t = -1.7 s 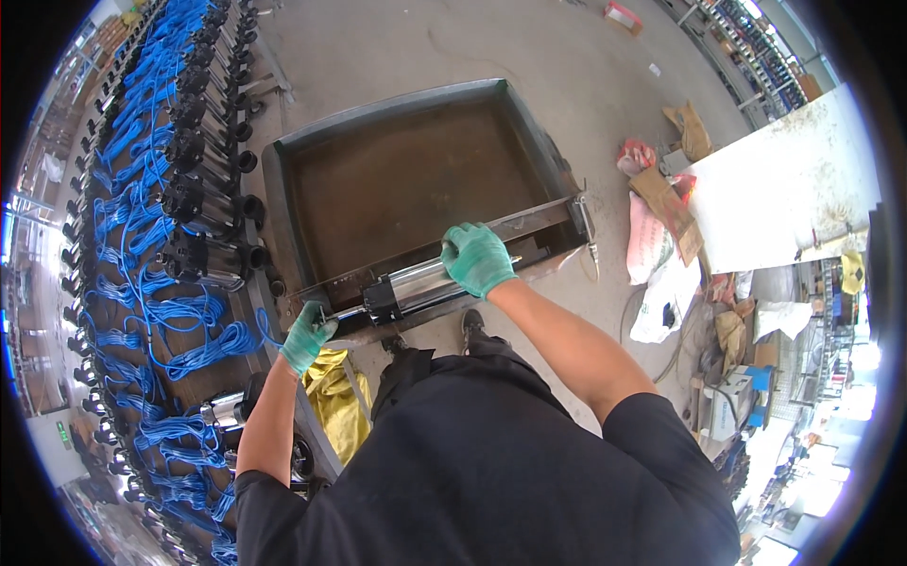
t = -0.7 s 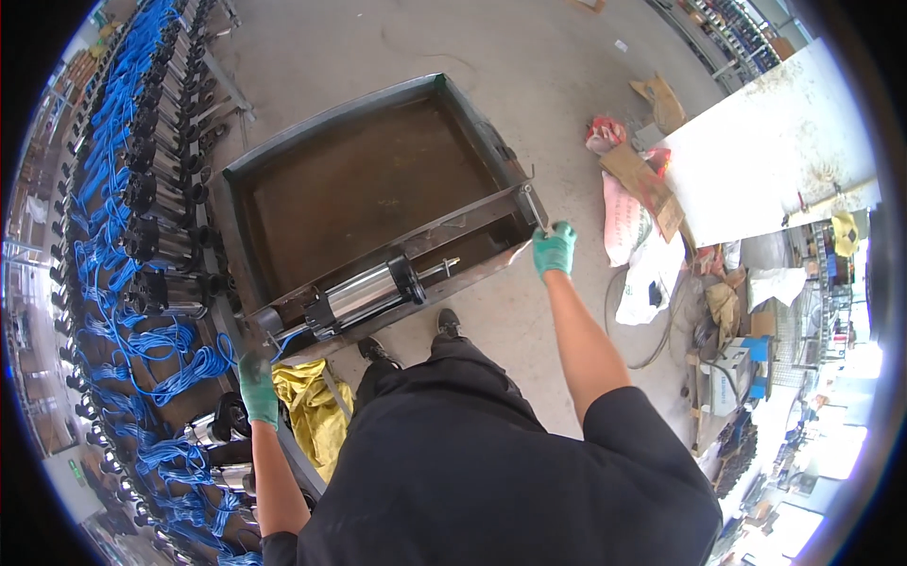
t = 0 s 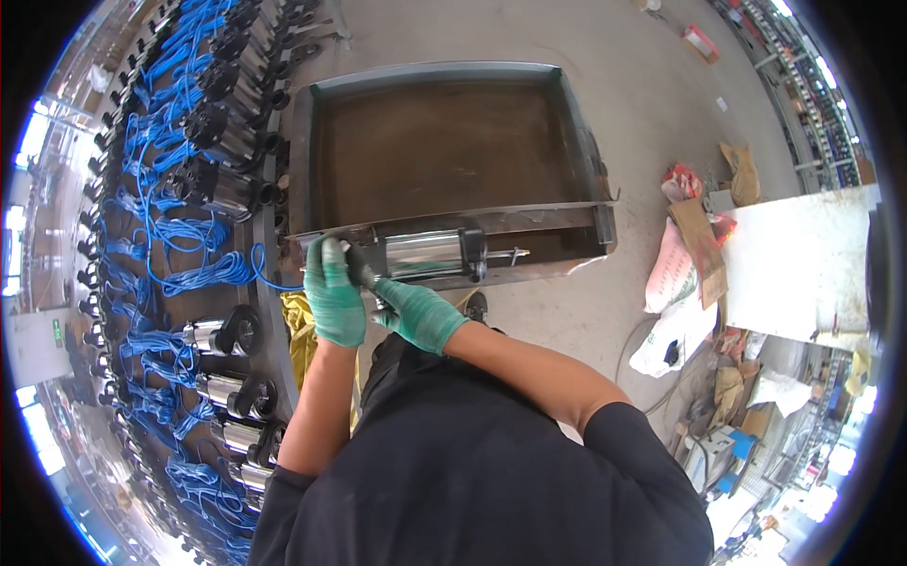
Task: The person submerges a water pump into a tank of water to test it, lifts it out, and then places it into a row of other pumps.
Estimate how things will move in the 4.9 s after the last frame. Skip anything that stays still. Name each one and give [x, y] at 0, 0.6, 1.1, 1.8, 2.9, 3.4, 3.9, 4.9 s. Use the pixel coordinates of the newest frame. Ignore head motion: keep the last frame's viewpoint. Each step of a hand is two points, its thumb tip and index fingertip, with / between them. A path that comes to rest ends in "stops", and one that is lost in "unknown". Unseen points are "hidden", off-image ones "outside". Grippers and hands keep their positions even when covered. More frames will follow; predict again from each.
steel and black water pump: [425, 255] [425, 259] [424, 260] [420, 260] [418, 254] [418, 254] [442, 237] [437, 177]
air hose with metal nozzle: [363, 275] [311, 308] [305, 311] [303, 307] [610, 258] [606, 234] hidden hidden
thin metal tube fitting: [339, 269] [349, 272] [352, 276] [346, 273] [331, 269] [331, 269] [347, 243] [378, 186]
left hand: [329, 244]/[341, 240] [293, 254]/[303, 266] [307, 255]/[315, 265] [296, 255]/[306, 267] [341, 288]/[341, 280] [298, 301]/[295, 284] [258, 280]/[248, 282] [343, 208]/[341, 218]
right hand: [383, 312]/[380, 288] [452, 230]/[455, 224] [455, 230]/[456, 224] [454, 231]/[454, 221] [611, 261]/[614, 256] [552, 239]/[559, 226] [516, 214]/[511, 212] [468, 165]/[470, 149]

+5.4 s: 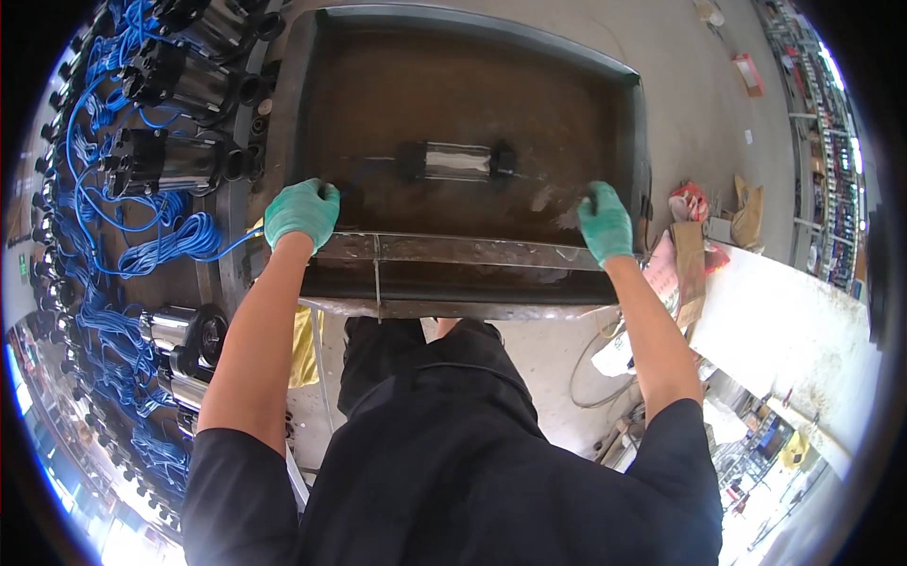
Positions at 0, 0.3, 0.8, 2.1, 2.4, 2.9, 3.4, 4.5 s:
left hand: [329, 185]/[320, 195] [324, 183]/[314, 193] [321, 183]/[311, 192] [316, 184]/[305, 191] [317, 184]/[306, 191] [317, 184]/[306, 191] [318, 184]/[308, 191] [454, 164]/[444, 154]
right hand: [587, 197]/[591, 182] [604, 201]/[607, 202] [601, 202]/[603, 209] stops

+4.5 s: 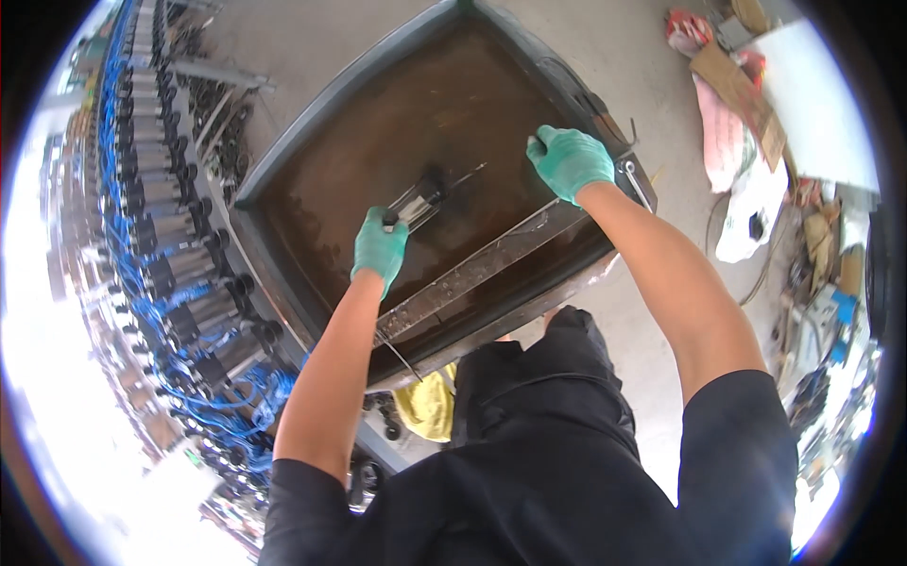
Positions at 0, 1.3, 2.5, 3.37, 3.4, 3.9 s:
steel and black water pump: [411, 207] [418, 224] [415, 228] [370, 347] [375, 351] [421, 333]
thin metal tube fitting: hidden hidden hidden [305, 398] [309, 402] [352, 385]
thin metal tube fitting: [469, 174] [463, 216] [456, 212] [452, 302] [453, 302] [510, 281]
left hand: [396, 224]/[387, 220] [410, 236]/[402, 231] [397, 230]/[388, 231] [396, 347]/[377, 363] [406, 347]/[387, 363] [485, 327]/[464, 320]
right hand: [533, 136]/[544, 145] [524, 140]/[530, 147] [524, 138]/[533, 145] [466, 309]/[457, 290] [474, 309]/[464, 291] [523, 289]/[513, 272]

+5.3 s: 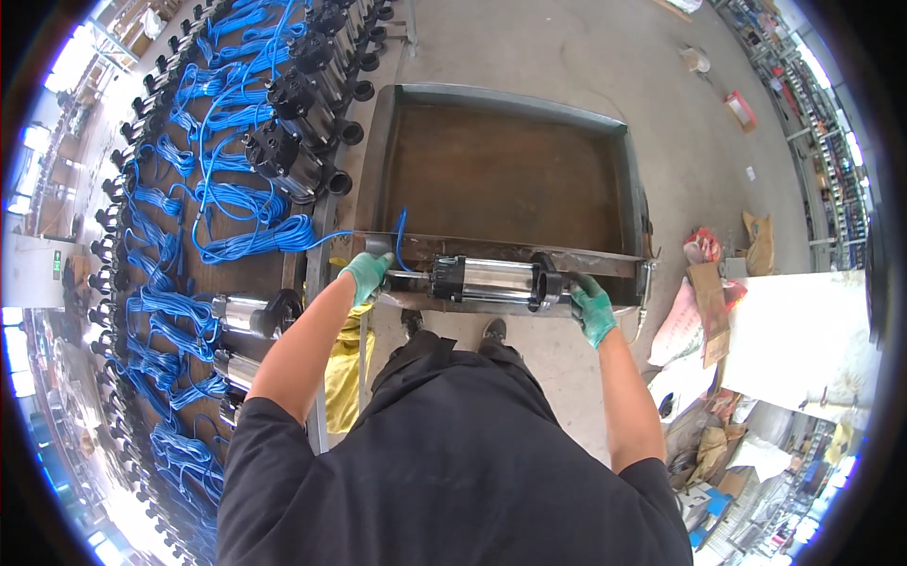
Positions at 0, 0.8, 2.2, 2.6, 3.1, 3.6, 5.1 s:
steel and black water pump: [496, 280] [498, 282] [499, 282] [498, 282] [478, 274] [546, 278] [441, 274]
thin metal tube fitting: [407, 275] [409, 275] [368, 256] [372, 247] stops
thin metal tube fitting: [570, 294] [572, 299] [575, 298] [573, 300] [634, 291] [646, 288] [646, 288]
left hand: [394, 257]/[393, 273] [394, 275]/[397, 259] [354, 247]/[357, 261] [361, 243]/[352, 234] [404, 239]/[402, 247] [433, 225]/[463, 237] [335, 250]/[344, 253]
right hand: [574, 285]/[569, 280] [575, 289]/[568, 273] [578, 282]/[571, 275] [576, 304]/[568, 289] [623, 302]/[626, 302] [611, 281]/[617, 282] [498, 269]/[510, 257]

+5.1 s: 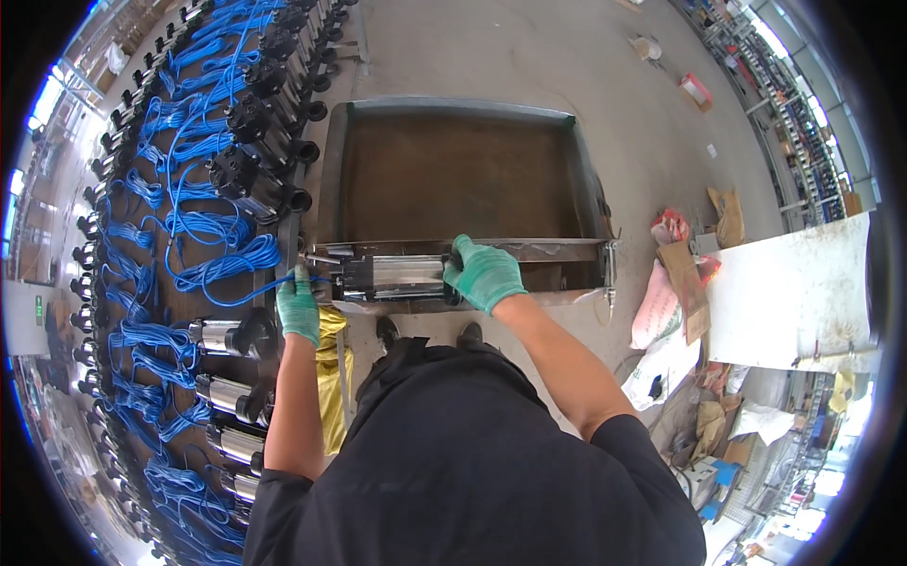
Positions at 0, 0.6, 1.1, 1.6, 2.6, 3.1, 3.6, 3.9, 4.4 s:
steel and black water pump: [401, 276] [494, 269] [490, 267] [456, 267] [375, 273] [238, 286] [229, 283] stops
coiled blue power cable: [230, 263] [230, 263] [230, 263] [231, 265] [151, 288] [111, 323] [161, 297] [152, 271] [152, 271]
left hand: [297, 264]/[307, 267] [408, 222]/[442, 229] [397, 230]/[423, 231] [255, 268]/[254, 262] [179, 285]/[174, 279] [142, 303]/[133, 300] [203, 339]/[185, 315] [200, 253]/[196, 237] [228, 148]/[253, 158]
right hand: [455, 264]/[466, 251] [520, 272]/[515, 263] [518, 269]/[515, 259] [506, 253]/[506, 247] [422, 272]/[422, 257] [239, 269]/[255, 261] [249, 290]/[261, 275] [383, 272]/[390, 272] [481, 308]/[480, 306]

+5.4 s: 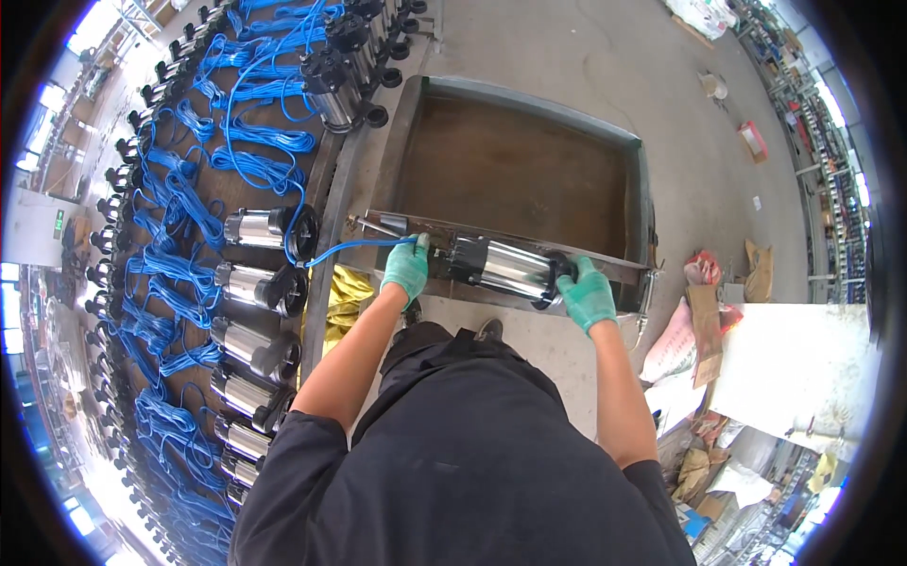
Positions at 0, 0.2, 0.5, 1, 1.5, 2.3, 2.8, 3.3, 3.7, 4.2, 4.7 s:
steel and black water pump: [507, 267] [500, 268] [493, 269] [472, 258] [470, 258] [470, 257] [478, 261] [475, 259] [474, 259] [487, 263] [486, 264]
thin metal tube fitting: [645, 293] [645, 293] [642, 294] [638, 295] [571, 289] [562, 285] stops
left hand: [423, 235]/[425, 242] [418, 248]/[412, 259] [434, 257]/[424, 251] [447, 271]/[422, 247] [447, 269]/[422, 246] [448, 268]/[424, 245] [453, 272]/[426, 248] [452, 270]/[423, 246] [453, 270]/[423, 247] [468, 274]/[435, 253] [460, 274]/[423, 252]
right hand: [563, 276]/[571, 259] [549, 269]/[560, 253] [557, 277]/[575, 260] [627, 305]/[628, 311] [577, 293]/[574, 288] [570, 271]/[555, 273] [563, 275]/[557, 278] [565, 270]/[557, 288] [569, 270]/[554, 283] [570, 280]/[562, 282] [569, 279]/[568, 275]

